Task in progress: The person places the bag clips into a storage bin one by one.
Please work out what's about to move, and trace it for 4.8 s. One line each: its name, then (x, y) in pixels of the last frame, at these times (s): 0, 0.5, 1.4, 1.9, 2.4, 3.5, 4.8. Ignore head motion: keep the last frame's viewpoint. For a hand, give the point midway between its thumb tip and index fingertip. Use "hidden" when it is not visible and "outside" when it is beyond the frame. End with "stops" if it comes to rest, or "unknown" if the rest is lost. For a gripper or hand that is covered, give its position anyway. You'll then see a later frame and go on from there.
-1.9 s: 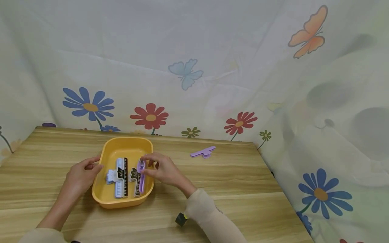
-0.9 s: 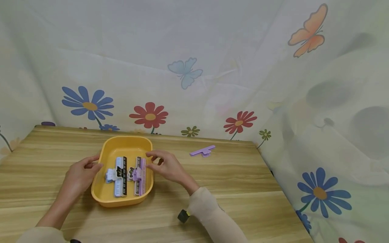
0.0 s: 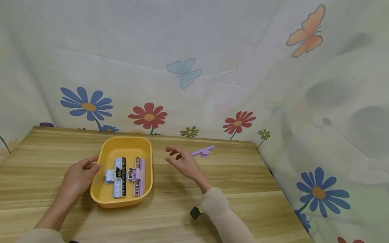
right hand: (163, 152) (177, 148) (196, 144) (204, 142) (208, 142) (205, 146) (200, 153)

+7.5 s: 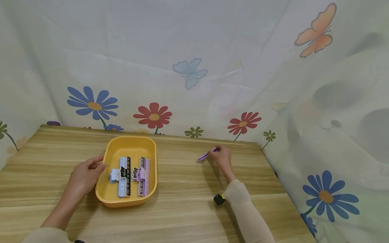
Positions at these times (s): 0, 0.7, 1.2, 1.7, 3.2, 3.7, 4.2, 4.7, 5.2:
purple bag clip: (208, 155) (212, 147) (216, 142) (222, 134) (227, 128) (225, 129) (219, 131) (211, 132) (203, 132)
right hand: (207, 150) (210, 142) (215, 134) (220, 127) (225, 122) (222, 123) (215, 124) (207, 125) (200, 124)

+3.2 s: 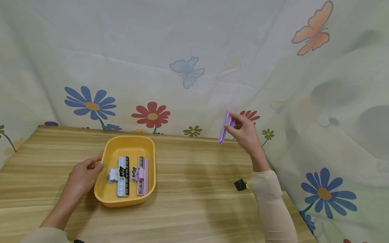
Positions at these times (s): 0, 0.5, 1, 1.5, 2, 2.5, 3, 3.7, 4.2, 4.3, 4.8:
purple bag clip: (226, 126) (223, 127) (217, 130) (209, 131) (201, 131) (193, 132) (187, 134) (174, 138) (160, 141) (157, 142) (149, 145)
right hand: (223, 121) (220, 122) (214, 123) (205, 124) (198, 123) (191, 125) (183, 126) (171, 129) (157, 132) (155, 133) (146, 135)

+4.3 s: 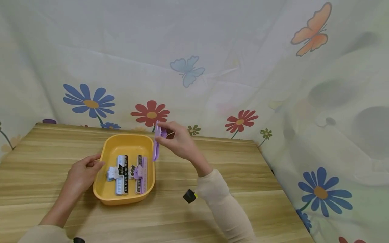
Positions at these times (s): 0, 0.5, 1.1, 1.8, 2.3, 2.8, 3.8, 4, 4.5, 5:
purple bag clip: (157, 141) (149, 143) (139, 146) (132, 146) (131, 148) (129, 158) (127, 171) (127, 174) (127, 175) hidden
right hand: (155, 132) (146, 134) (136, 135) (129, 135) (128, 138) (124, 148) (121, 161) (120, 163) (120, 165) unknown

